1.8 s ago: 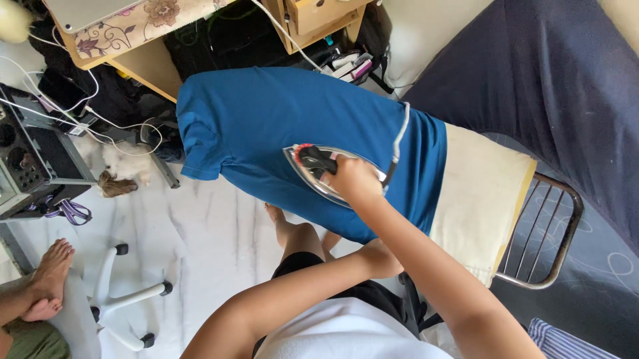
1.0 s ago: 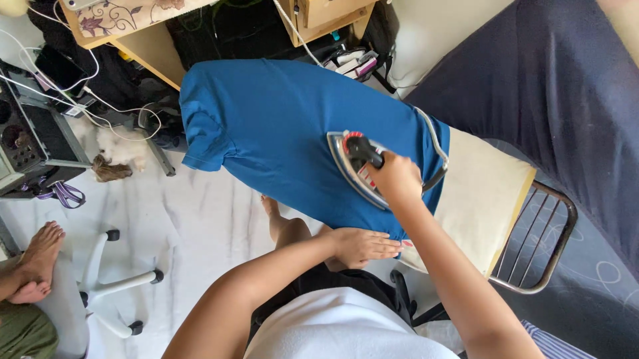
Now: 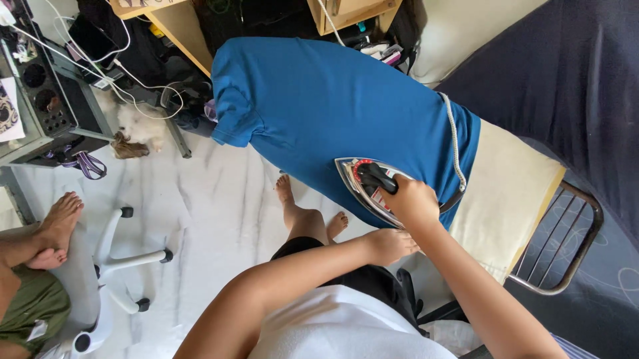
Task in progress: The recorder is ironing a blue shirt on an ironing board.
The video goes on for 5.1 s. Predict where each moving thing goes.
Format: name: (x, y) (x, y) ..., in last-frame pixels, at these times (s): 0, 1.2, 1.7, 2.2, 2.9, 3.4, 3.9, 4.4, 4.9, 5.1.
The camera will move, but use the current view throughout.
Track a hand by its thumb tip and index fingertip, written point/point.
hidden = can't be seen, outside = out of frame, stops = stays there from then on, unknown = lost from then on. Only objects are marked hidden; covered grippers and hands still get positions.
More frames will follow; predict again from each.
black and silver clothes iron: (377, 189) (367, 93) (265, 84) (248, 67) (296, 50) (261, 63) (301, 47) (315, 114) (401, 116) (354, 110)
blue shirt: (339, 122) (349, 126) (356, 120) (358, 116) (353, 121) (360, 128) (362, 130) (367, 129) (360, 143) (362, 157)
left hand: (403, 256)/(420, 249) (252, 136)/(239, 148) (245, 135)/(235, 145) (246, 136)/(239, 144) (249, 138)/(247, 141) (251, 112)/(252, 122) (255, 115)/(252, 122) (251, 77)/(254, 65) (261, 76)/(272, 60) (260, 75)/(272, 61)
right hand: (381, 189)/(396, 187) (376, 79)/(391, 79) (261, 84)/(277, 73) (241, 65)/(256, 62) (296, 40)/(312, 40) (256, 60)/(274, 59) (295, 35)/(315, 39) (308, 118)/(329, 117) (413, 109)/(425, 111) (359, 111)/(371, 109)

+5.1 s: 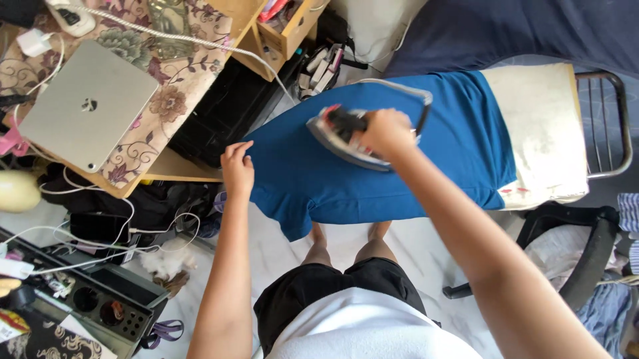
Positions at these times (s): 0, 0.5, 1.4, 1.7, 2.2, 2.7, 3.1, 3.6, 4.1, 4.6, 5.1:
black and silver clothes iron: (352, 137) (393, 143) (423, 191) (446, 158) (373, 176) (334, 178) (430, 189) (421, 177) (461, 173) (598, 155) (604, 151)
left hand: (249, 158)/(252, 141) (302, 154)/(296, 133) (334, 152)/(328, 129) (362, 151)/(359, 126) (301, 148)/(292, 127) (239, 155)/(231, 140) (361, 151)/(357, 126) (359, 150)/(357, 127) (363, 151)/(361, 127) (363, 155)/(357, 134) (367, 170)/(359, 150)
right hand: (358, 135)/(365, 126) (406, 134)/(412, 129) (445, 186)/(453, 184) (471, 150)/(476, 153) (388, 171)/(396, 170) (332, 184)/(346, 172) (453, 185)/(462, 187) (449, 171)/(456, 176) (505, 159)/(506, 161) outside outside

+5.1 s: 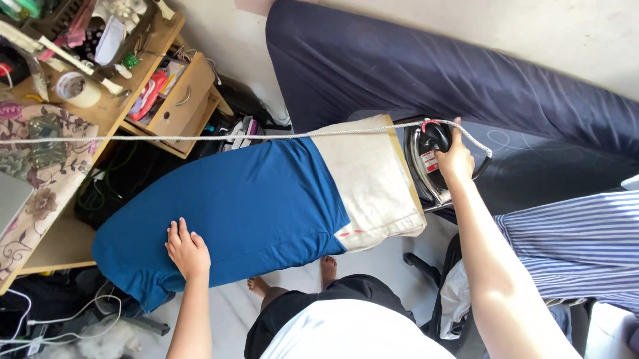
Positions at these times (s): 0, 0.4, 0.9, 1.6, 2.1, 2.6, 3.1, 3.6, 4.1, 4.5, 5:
black and silver clothes iron: (433, 162) (427, 160) (422, 158) (406, 154) stops
blue shirt: (230, 214) (230, 214) (230, 214) (223, 217) (180, 218) (208, 212) (184, 215) (199, 216) (203, 197) (197, 204) (202, 226)
left hand: (192, 232)/(180, 217) (189, 237)/(177, 223) (181, 241)/(158, 230) (132, 291)/(145, 285) (2, 198)/(18, 194) (107, 168)/(106, 157) (254, 217)/(257, 210) (287, 151)/(293, 150) (287, 116)/(292, 112) (275, 161)/(273, 159) (272, 266)/(259, 247)
right hand: (435, 151)/(454, 120) (435, 113)/(431, 124) (402, 143)/(433, 124) (309, 233)/(311, 235) (268, 201)/(273, 197) (254, 187)/(267, 178) (253, 231)/(258, 220) (274, 260)/(271, 272) (307, 199)/(303, 204) (284, 174)/(282, 176) (286, 151)/(285, 154)

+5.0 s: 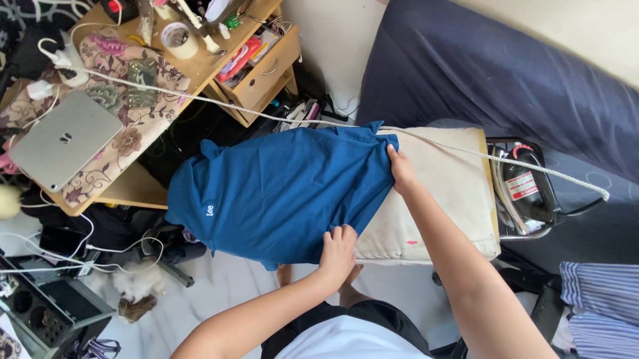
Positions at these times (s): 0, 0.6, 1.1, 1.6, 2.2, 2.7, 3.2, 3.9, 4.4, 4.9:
blue shirt: (280, 196) (290, 194) (308, 201) (316, 197) (318, 194) (318, 201) (303, 200) (325, 195) (326, 194) (322, 198)
left hand: (354, 256)/(345, 234) (398, 273)/(389, 279) (358, 192)/(362, 188) (245, 153)/(240, 153) (238, 146)/(234, 147) (191, 189)/(196, 200) (140, 194)/(138, 198) (213, 172)/(200, 169) (215, 162)/(211, 162) (199, 154)/(198, 159)
right hand: (389, 145)/(381, 147) (378, 147)/(374, 152) (403, 121)/(402, 123) (392, 138)/(393, 144) (414, 121)/(416, 123) (409, 190)/(415, 197) (453, 201)/(441, 203) (419, 131)/(424, 133) (385, 128)/(391, 111) (386, 146)/(398, 125)

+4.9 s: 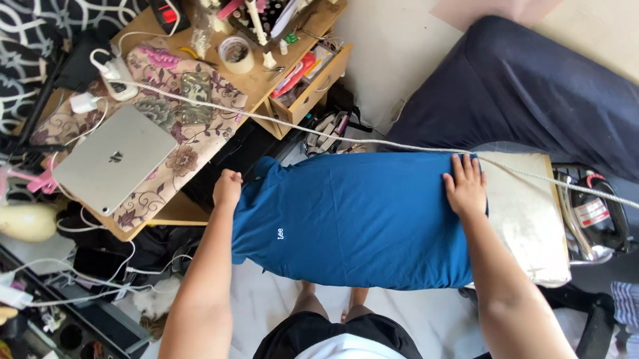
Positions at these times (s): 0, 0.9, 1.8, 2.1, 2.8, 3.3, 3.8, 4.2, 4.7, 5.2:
black and silver clothes iron: (590, 213) (590, 213) (614, 227) outside (482, 213) (448, 185) (446, 221) (441, 194) (433, 192) (363, 195)
blue shirt: (357, 219) (354, 215) (354, 215) (360, 216) (357, 223) (357, 219) (373, 206) stops
left hand: (237, 171)/(235, 175) (365, 195)/(366, 177) (512, 265)/(498, 237) (487, 266)/(491, 246) (491, 310)/(495, 306) (438, 290)/(439, 290) (350, 207)/(343, 190) (347, 205)/(340, 186) (330, 193)/(321, 173) (306, 192)/(297, 173)
right hand: (444, 174)/(456, 153) (472, 204)/(478, 186) (603, 199)/(621, 187) outside (463, 193)/(472, 169) (426, 159)/(438, 146) (431, 199)/(445, 189) (420, 168)/(436, 158) (421, 166)/(438, 162) (337, 176)/(354, 165)

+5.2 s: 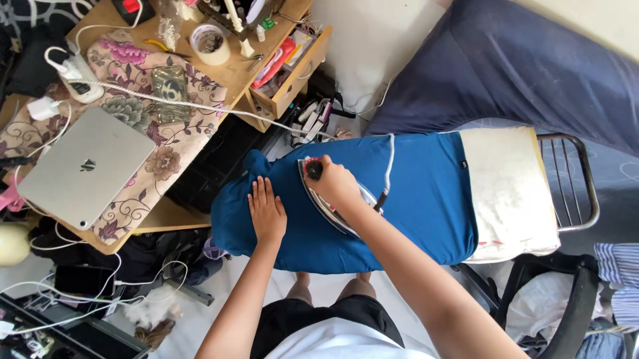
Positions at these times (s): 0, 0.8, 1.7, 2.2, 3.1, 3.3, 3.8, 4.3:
black and silver clothes iron: (333, 195) (340, 175) (343, 183) (415, 202) (450, 206) (452, 176) (439, 228) (398, 196)
left hand: (277, 197)/(266, 178) (272, 197)/(259, 179) (260, 201)/(254, 180) (347, 182)/(342, 159) (390, 184)/(385, 156) (389, 183)/(385, 156) (361, 184)/(352, 164) (283, 217)/(261, 208)
right hand: (305, 178)/(322, 165) (311, 155)/(328, 147) (320, 172)/(335, 157) (408, 177)/(424, 174) (449, 177)/(465, 170) (449, 139)/(470, 136) (427, 207)/(444, 201) (378, 176)/(393, 163)

